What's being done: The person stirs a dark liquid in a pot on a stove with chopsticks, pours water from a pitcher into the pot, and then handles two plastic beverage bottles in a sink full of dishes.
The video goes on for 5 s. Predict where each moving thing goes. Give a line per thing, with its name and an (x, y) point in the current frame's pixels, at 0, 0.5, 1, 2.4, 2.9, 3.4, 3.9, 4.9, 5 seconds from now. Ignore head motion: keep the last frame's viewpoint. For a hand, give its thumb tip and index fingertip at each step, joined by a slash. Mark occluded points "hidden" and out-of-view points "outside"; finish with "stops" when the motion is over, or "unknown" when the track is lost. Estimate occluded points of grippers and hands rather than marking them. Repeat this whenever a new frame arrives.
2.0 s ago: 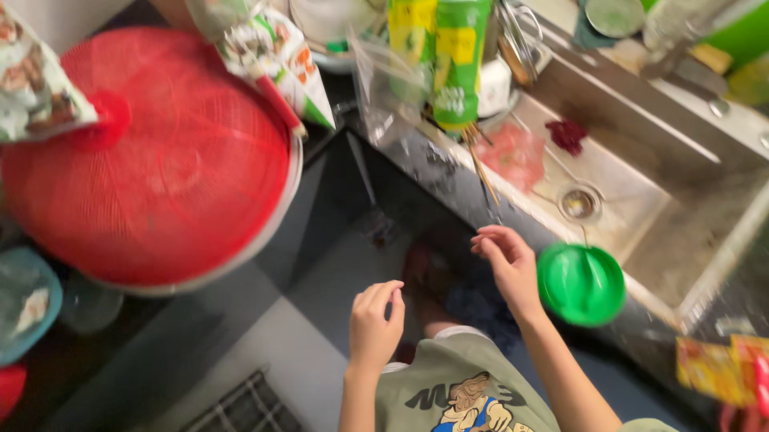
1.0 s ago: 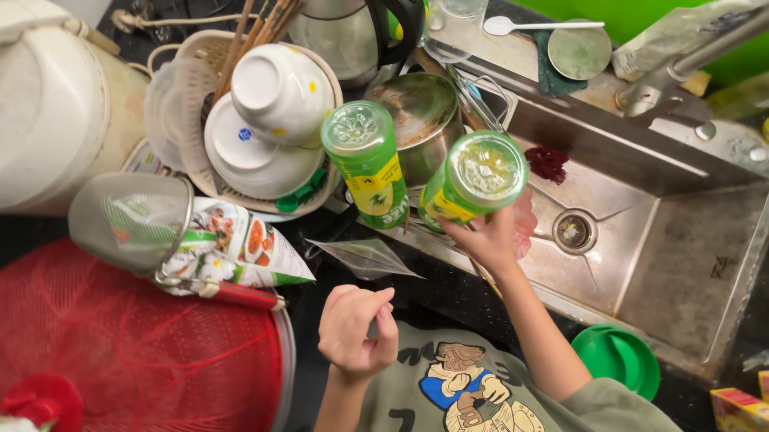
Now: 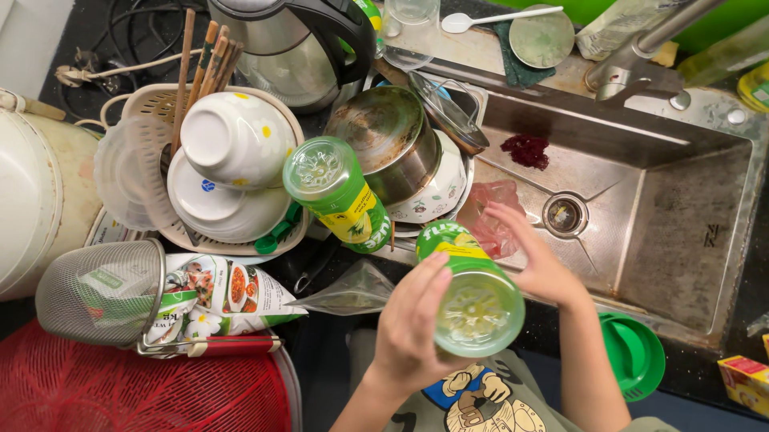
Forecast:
green plastic bottle with yellow label: (466, 288) (465, 251) (456, 237) (429, 253) (461, 230) (469, 227) (466, 251) (406, 240) (402, 245)
green plastic bottle with yellow label: (339, 194) (339, 194) (373, 205) (382, 180) (374, 198) (368, 216) (369, 217) (320, 288) (322, 290)
left hand: (493, 345)/(447, 271) (471, 303)/(403, 210) (389, 170)/(341, 129) (406, 209)/(387, 124) (395, 246)/(328, 126) (395, 263)/(337, 164) (400, 267)/(324, 176) (362, 316)/(271, 269) (364, 316)/(288, 278)
right hand: (485, 274)/(487, 211) (459, 287)/(463, 217) (450, 259)/(461, 216) (429, 275)/(422, 181) (442, 263)/(444, 198) (462, 229)/(451, 190) (456, 228)/(436, 192) (425, 283)/(415, 200) (415, 286)/(408, 202)

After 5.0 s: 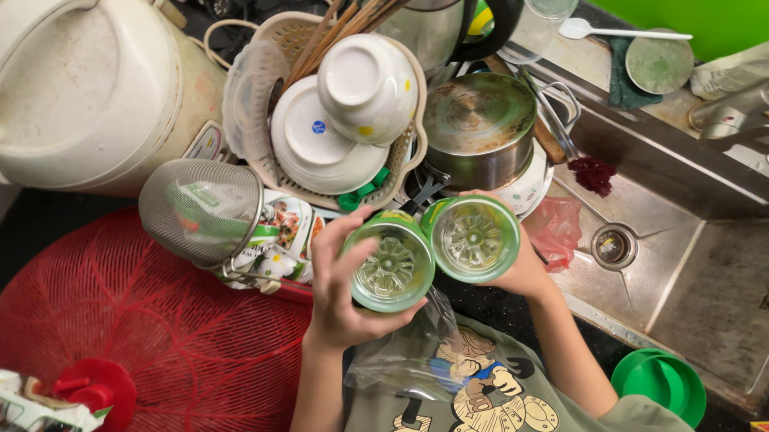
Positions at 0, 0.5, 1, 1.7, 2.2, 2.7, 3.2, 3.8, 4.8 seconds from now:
green plastic bottle with yellow label: (471, 238) (449, 237) (464, 232) (468, 226) (469, 225) (464, 231) (462, 235) (581, 213) (559, 277)
green plastic bottle with yellow label: (388, 262) (372, 231) (385, 228) (383, 219) (383, 217) (377, 221) (400, 211) (426, 204) (491, 226)
left hand: (421, 298)/(367, 241) (446, 289)/(446, 235) (448, 286)/(444, 237) (444, 288)/(440, 243) (442, 288)/(439, 244) (439, 292)/(437, 250) (406, 273)/(412, 208) (359, 252)/(325, 203) (409, 246)/(414, 204)
right hand: (464, 282)/(474, 197) (433, 264)/(464, 203) (437, 269)/(466, 200) (527, 201)/(515, 200) (530, 201)/(518, 201) (546, 202)/(551, 193) (434, 266)/(460, 193) (587, 245)/(590, 206) (581, 224)/(546, 200)

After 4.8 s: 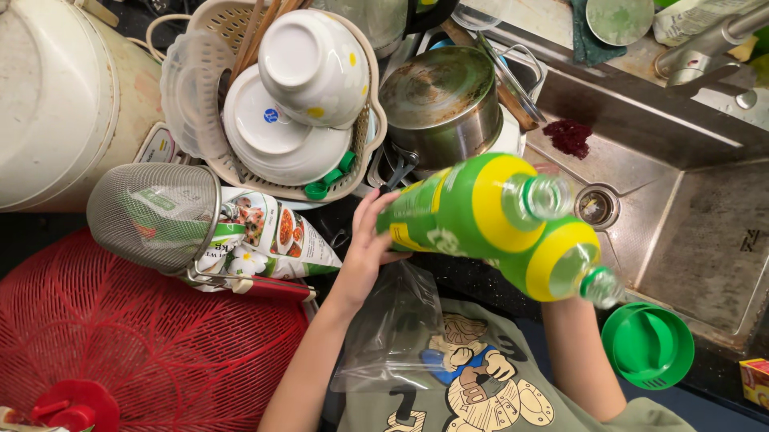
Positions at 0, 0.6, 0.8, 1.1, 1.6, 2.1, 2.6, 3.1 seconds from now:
green plastic bottle with yellow label: (541, 254) (474, 252) (472, 257) (471, 253) (475, 265) stops
green plastic bottle with yellow label: (466, 210) (400, 249) (397, 250) (395, 248) (400, 246) (412, 243) stops
clear plastic zip bag: (390, 334) (390, 334) (390, 334) (390, 334) (390, 334) (391, 335) (374, 381) outside
left hand: (392, 237)/(393, 194) (394, 255)/(382, 215) (388, 255)/(374, 212) (389, 254)/(374, 212) (388, 276)/(350, 209) (369, 271)/(353, 231) outside/(310, 382) outside
right hand: (563, 199)/(526, 177) (484, 225)/(464, 221) (486, 223)/(466, 226) (481, 234)/(465, 231) (532, 248)/(519, 251) (434, 348)/(410, 327) (438, 346)/(409, 337) outside

